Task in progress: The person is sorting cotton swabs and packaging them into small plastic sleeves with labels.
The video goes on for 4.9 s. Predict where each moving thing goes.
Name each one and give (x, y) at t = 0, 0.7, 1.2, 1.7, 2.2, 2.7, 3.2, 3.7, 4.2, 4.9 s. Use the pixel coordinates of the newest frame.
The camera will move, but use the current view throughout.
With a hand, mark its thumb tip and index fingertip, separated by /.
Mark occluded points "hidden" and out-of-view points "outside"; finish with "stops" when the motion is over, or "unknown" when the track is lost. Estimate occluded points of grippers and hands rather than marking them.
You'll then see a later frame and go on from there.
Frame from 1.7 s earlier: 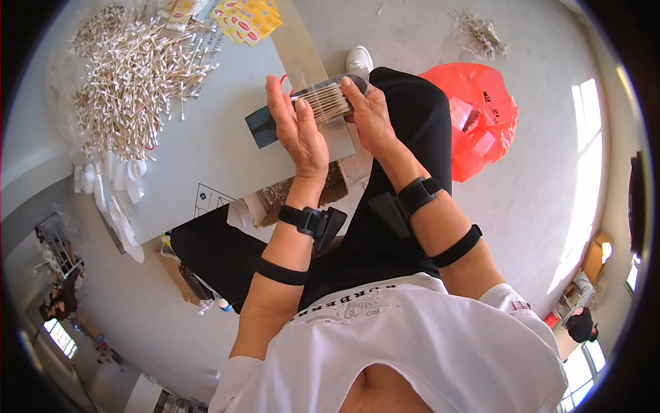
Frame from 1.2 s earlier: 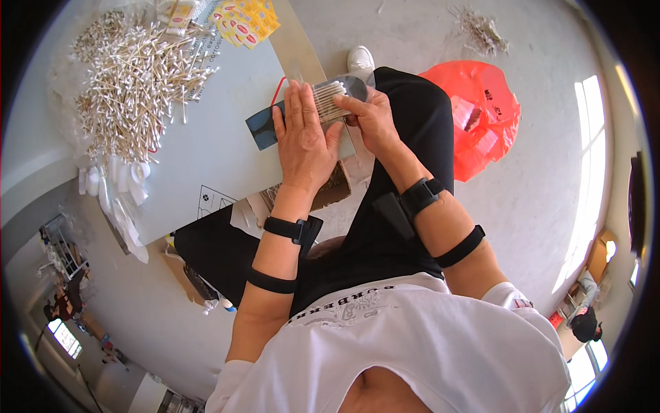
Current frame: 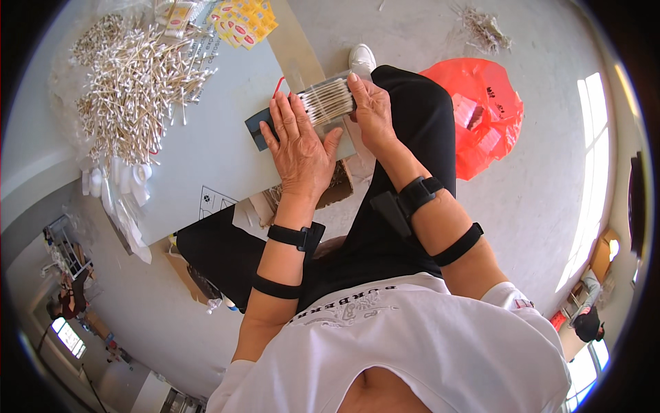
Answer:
yellow paper label: hidden (240, 33) (265, 58) (302, 109) (309, 107) (322, 100) stops
right hand: (352, 73)/(339, 93) (357, 77)/(351, 99) (346, 96)/(356, 76) (340, 114)/(322, 84) (344, 62)/(353, 71) (335, 68)/(342, 88) (334, 67)/(337, 85) (336, 66)/(336, 84) (336, 68)/(342, 85) (351, 102)/(353, 75)

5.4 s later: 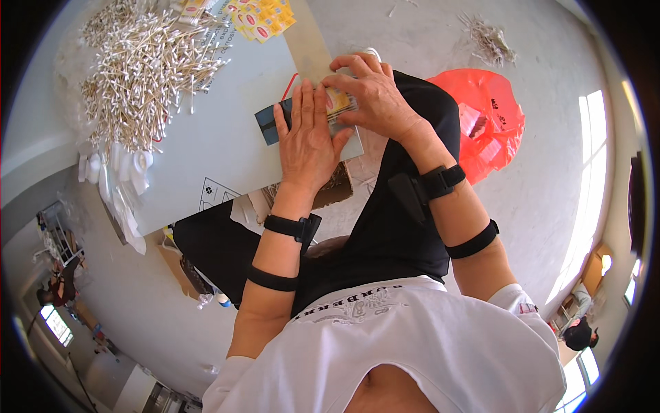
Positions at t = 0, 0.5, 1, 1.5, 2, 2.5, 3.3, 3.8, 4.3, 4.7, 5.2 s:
left hand: (348, 130)/(318, 87) (335, 127)/(291, 91) (347, 133)/(305, 94) (357, 132)/(336, 85) (355, 134)/(336, 86) (356, 132)/(336, 86) (358, 131)/(336, 84) (346, 131)/(305, 95) (339, 121)/(300, 87) (252, 130)/(228, 113) (227, 93)/(197, 71)
right hand: (346, 115)/(327, 84) (346, 85)/(355, 65) (360, 88)/(363, 95) (348, 88)/(351, 90) (348, 81)/(348, 86) (354, 75)/(351, 83) (352, 91)/(355, 95) (356, 85)/(359, 92) (359, 77)/(356, 89) (341, 80)/(347, 68) (225, 74)/(223, 63)

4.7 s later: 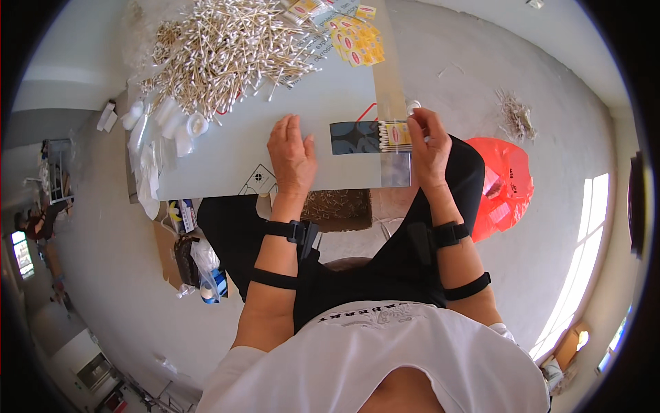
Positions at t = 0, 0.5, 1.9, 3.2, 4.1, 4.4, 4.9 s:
clear plastic sleeve of cotton swabs: (398, 134) (380, 132) stops
bunch of wooden cotton swabs: hidden (298, 75) (310, 121) (308, 120) (304, 119) (302, 124) (320, 134)
left hand: (314, 138)/(301, 114) (303, 97)/(286, 66) (312, 145)/(295, 113) (304, 131)/(288, 107) (302, 134)/(284, 105) (305, 141)/(296, 111) (330, 158)/(311, 123)
right hand: (408, 121)/(415, 114) (306, 80)/(309, 69) (330, 106)/(333, 102) (335, 124)/(341, 121) (325, 127)/(328, 118) (314, 124)/(318, 113) (327, 110)/(329, 107)

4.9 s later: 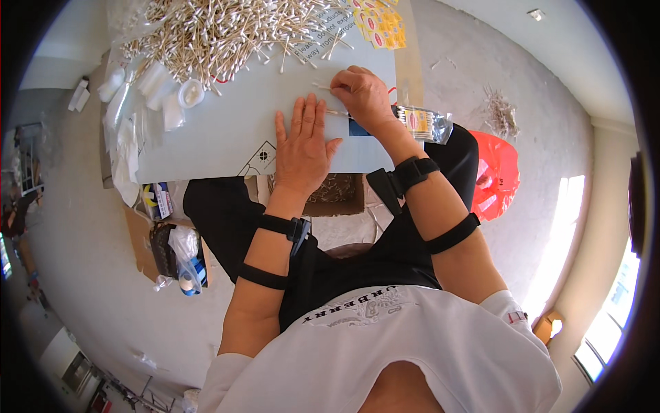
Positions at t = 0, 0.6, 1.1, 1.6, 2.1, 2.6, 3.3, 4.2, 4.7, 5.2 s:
left hand: (336, 139)/(320, 101) (339, 147)/(323, 107) (341, 146)/(322, 106) (322, 118)/(303, 86) (299, 86)/(288, 61) (295, 95)/(290, 70) (301, 104)/(304, 82) (322, 114)/(318, 82) (318, 107)/(313, 76) (327, 107)/(316, 72)
right hand: (337, 88)/(339, 86) (335, 41)/(352, 33) (343, 80)/(350, 80) (310, 59)/(315, 58) (339, 89)/(342, 88) (295, 51)/(299, 48) (301, 58)/(306, 56) (296, 39)/(299, 38) (339, 111)/(341, 113) (337, 77)/(337, 69)

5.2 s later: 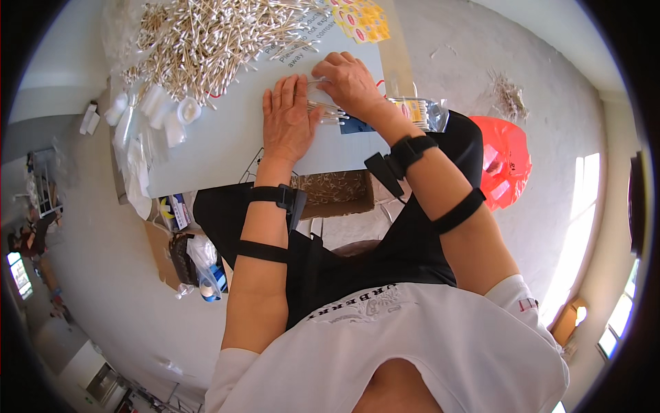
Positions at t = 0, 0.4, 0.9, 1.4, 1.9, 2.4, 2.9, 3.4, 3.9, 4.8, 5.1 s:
bunch of wooden cotton swabs: (328, 112) (333, 107) (330, 111) (332, 110) (332, 113) (334, 113) (340, 111) (341, 111) (342, 113) (351, 113) (378, 114)
left hand: (318, 108)/(303, 76) (334, 114)/(312, 85) (313, 99)/(299, 75) (343, 135)/(320, 88) (347, 135)/(319, 88) (346, 133)/(321, 89) (349, 127)/(325, 90) (350, 128)/(325, 89) (319, 96)/(302, 75) (350, 137)/(336, 96) (374, 138)/(363, 96)
right hand: (323, 78)/(322, 70) (343, 85)/(340, 78) (346, 89)/(344, 74) (344, 116)/(345, 113) (345, 117)/(348, 112) (345, 115)/(353, 115) (352, 118)/(359, 116) (354, 108)/(357, 104) (357, 92)/(355, 77) (394, 110)/(401, 82) unknown

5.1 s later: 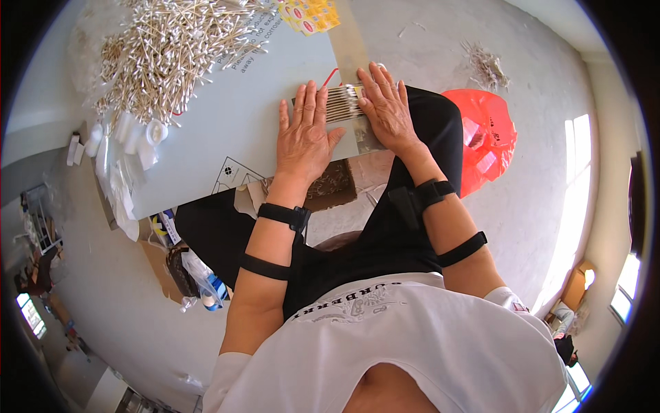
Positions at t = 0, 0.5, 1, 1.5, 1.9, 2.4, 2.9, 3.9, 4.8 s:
clear plastic sleeve of cotton swabs: (362, 98) (372, 97) (375, 93) (360, 89) stops
bunch of wooden cotton swabs: (339, 103) (342, 102) (358, 98) hidden hidden hidden hidden hidden hidden
small bunch of wooden cotton swabs: hidden hidden hidden (244, 53) (239, 58) (262, 77) (270, 91) (283, 101) hidden
left hand: (341, 128)/(323, 88) (336, 101)/(314, 71) (344, 89)/(328, 65) (273, 92)/(261, 72) (243, 91)/(223, 68) (261, 94)/(239, 66) (270, 120)/(250, 86) (293, 115)/(275, 79) (310, 137)/(277, 98)

